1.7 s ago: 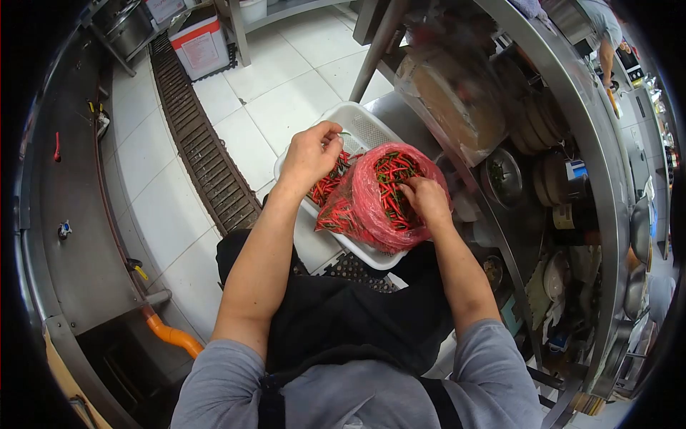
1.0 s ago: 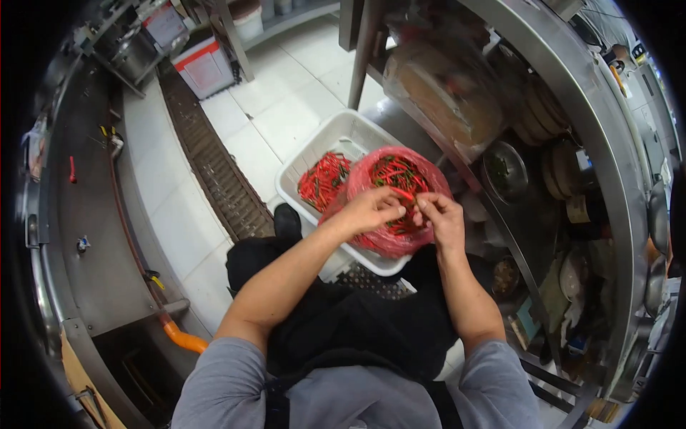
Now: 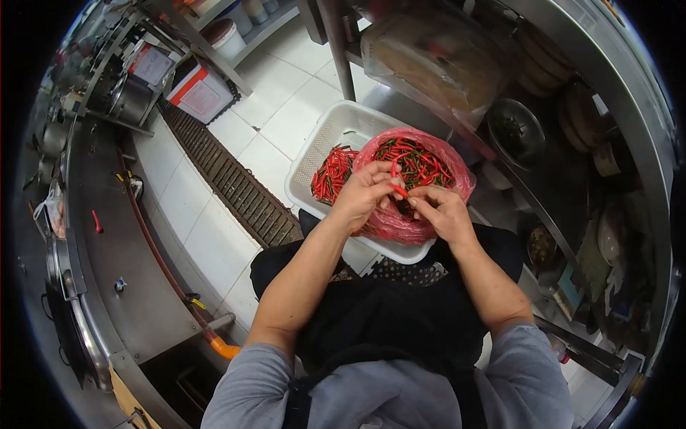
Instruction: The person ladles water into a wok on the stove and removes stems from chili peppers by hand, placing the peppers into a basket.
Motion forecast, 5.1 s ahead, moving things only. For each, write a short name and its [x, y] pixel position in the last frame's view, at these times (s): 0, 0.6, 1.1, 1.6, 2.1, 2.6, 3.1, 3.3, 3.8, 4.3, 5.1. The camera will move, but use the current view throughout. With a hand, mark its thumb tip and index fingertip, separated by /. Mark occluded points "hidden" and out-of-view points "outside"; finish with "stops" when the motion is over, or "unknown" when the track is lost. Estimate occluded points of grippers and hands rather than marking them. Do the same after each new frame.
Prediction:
left hand: [398, 181]/[398, 168] [403, 185]/[404, 177] [404, 189]/[405, 182] [410, 195]/[409, 188] [404, 186]/[404, 179] [393, 176]/[394, 176] [400, 177]/[401, 179] [395, 175]/[397, 180] [335, 143]/[332, 137] [350, 163]/[350, 153] [371, 173]/[372, 167]
right hand: [415, 197]/[412, 193] [420, 188]/[419, 187] [419, 190]/[413, 186] [421, 194]/[414, 188] [420, 195]/[414, 189] [411, 203]/[406, 198] [415, 199]/[408, 194] [409, 205]/[404, 197] [526, 135]/[528, 125] [409, 192]/[411, 184] [427, 177]/[428, 180]

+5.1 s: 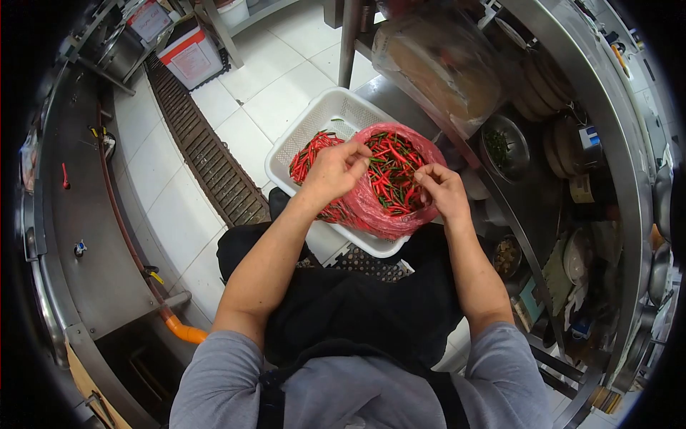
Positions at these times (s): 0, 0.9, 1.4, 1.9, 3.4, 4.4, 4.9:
red chili peppers: [412, 167] [391, 171] [393, 173] [376, 167] hidden hidden hidden
left hand: [365, 160]/[366, 154] [388, 164]/[389, 164] [386, 163]/[390, 165] [377, 151]/[377, 153] [342, 144]/[342, 130] [392, 191]/[395, 171] [392, 178]/[395, 174]
right hand: [416, 173]/[416, 177] [406, 183]/[404, 183] [403, 186]/[397, 184] [404, 183]/[398, 189] [437, 178]/[438, 167] [418, 180]/[415, 175] [405, 192]/[401, 188]

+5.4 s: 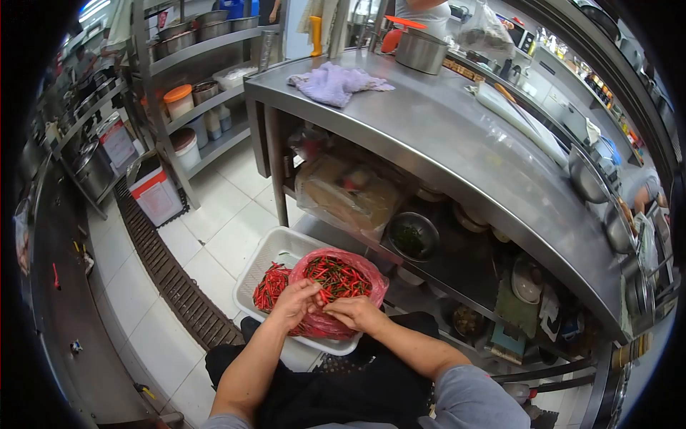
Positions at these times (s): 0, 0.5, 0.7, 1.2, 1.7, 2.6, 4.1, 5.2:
left hand: [317, 282]/[316, 287] [315, 280]/[314, 285] [314, 279]/[313, 284] [284, 268]/[278, 262] [289, 284]/[288, 271] [326, 295]/[327, 288] [282, 268]/[282, 270] [328, 353]/[332, 335]
right hand: [333, 310]/[328, 305] [336, 303]/[333, 297] [336, 303]/[333, 296] [416, 234]/[418, 228] [344, 283]/[343, 276] [332, 292]/[333, 286] [361, 272]/[359, 264] [336, 281]/[335, 275]

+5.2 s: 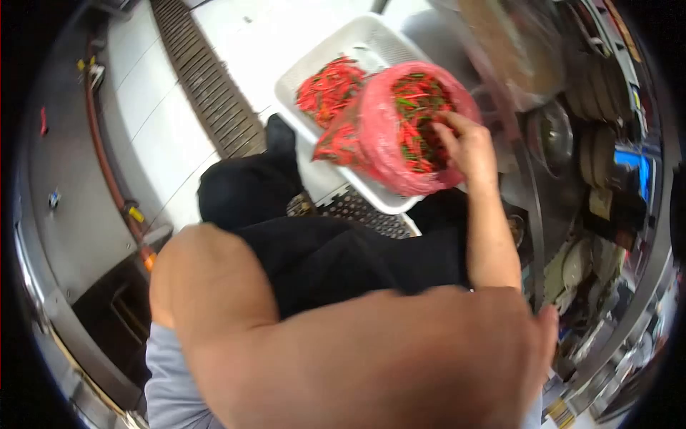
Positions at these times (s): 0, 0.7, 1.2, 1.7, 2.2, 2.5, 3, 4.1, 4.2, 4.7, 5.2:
red chili peppers: hidden hidden [457, 118] [466, 108] [446, 110] [440, 125] [432, 125] hidden hidden hidden hidden
red chili pepper: hidden hidden hidden hidden hidden hidden hidden hidden hidden [450, 121] [436, 134]
left hand: [462, 339]/[503, 324] [388, 83]/[395, 72] [417, 139]/[422, 134] [424, 102]/[426, 91] [446, 106]/[445, 96] [444, 98]/[445, 95] [449, 121]/[452, 109] [387, 53]/[388, 36] [385, 54]/[388, 38] [404, 80]/[409, 65] [432, 125]/[431, 120]
right hand: [439, 122]/[442, 113] [417, 139]/[424, 136] [472, 126]/[472, 122] [476, 121]/[470, 122] [451, 126]/[445, 124] [451, 135]/[448, 127] [451, 135]/[445, 132] [465, 108]/[471, 99] [435, 93]/[445, 87] [446, 125]/[451, 125] [450, 146]/[445, 138]

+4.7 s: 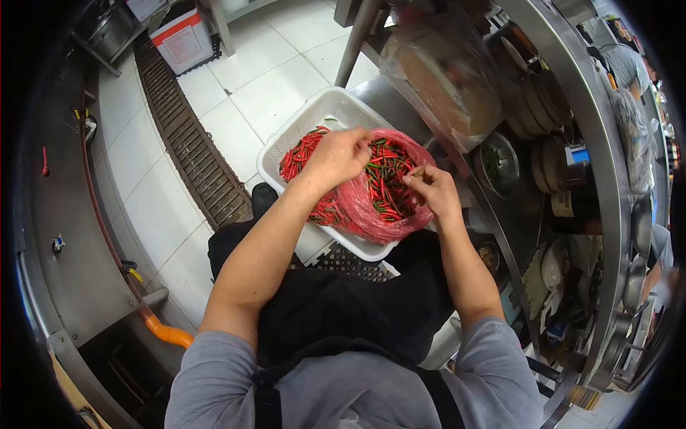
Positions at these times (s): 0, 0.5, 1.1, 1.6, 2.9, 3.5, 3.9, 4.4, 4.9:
red chili pepper: [408, 175] [398, 187] hidden hidden hidden hidden hidden hidden hidden
left hand: [368, 150]/[371, 137] [394, 182]/[393, 178] [396, 160]/[395, 167] [331, 145]/[332, 132] [293, 186]/[293, 177] [294, 182]/[293, 174] [301, 192]/[299, 184] [288, 181]/[285, 169] [270, 181]/[263, 167]
right hand: [405, 179]/[409, 178] [411, 195]/[406, 189] [415, 197]/[411, 191] [502, 158]/[505, 149] [376, 193]/[379, 186] [418, 175]/[419, 175] [403, 181]/[405, 179] [401, 186]/[404, 184] [402, 189]/[407, 188]

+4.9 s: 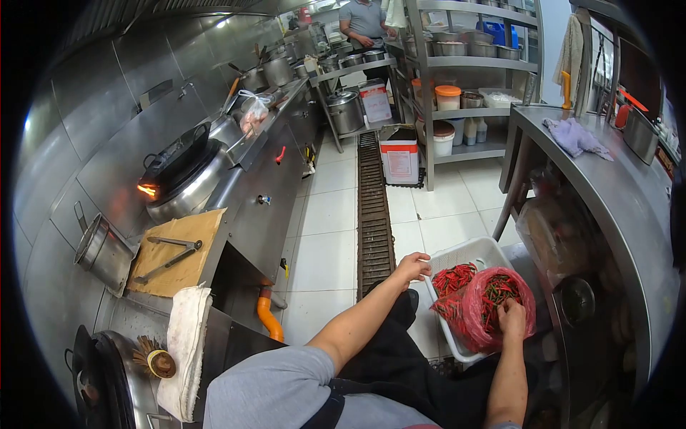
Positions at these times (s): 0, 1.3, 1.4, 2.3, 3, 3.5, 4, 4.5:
left hand: [429, 264]/[429, 257] [285, 129]/[285, 134] [287, 130]/[286, 135] [310, 48]/[314, 49] [408, 265]/[407, 257] [408, 272]/[406, 265] [409, 273]/[409, 266] [445, 264]/[448, 260]

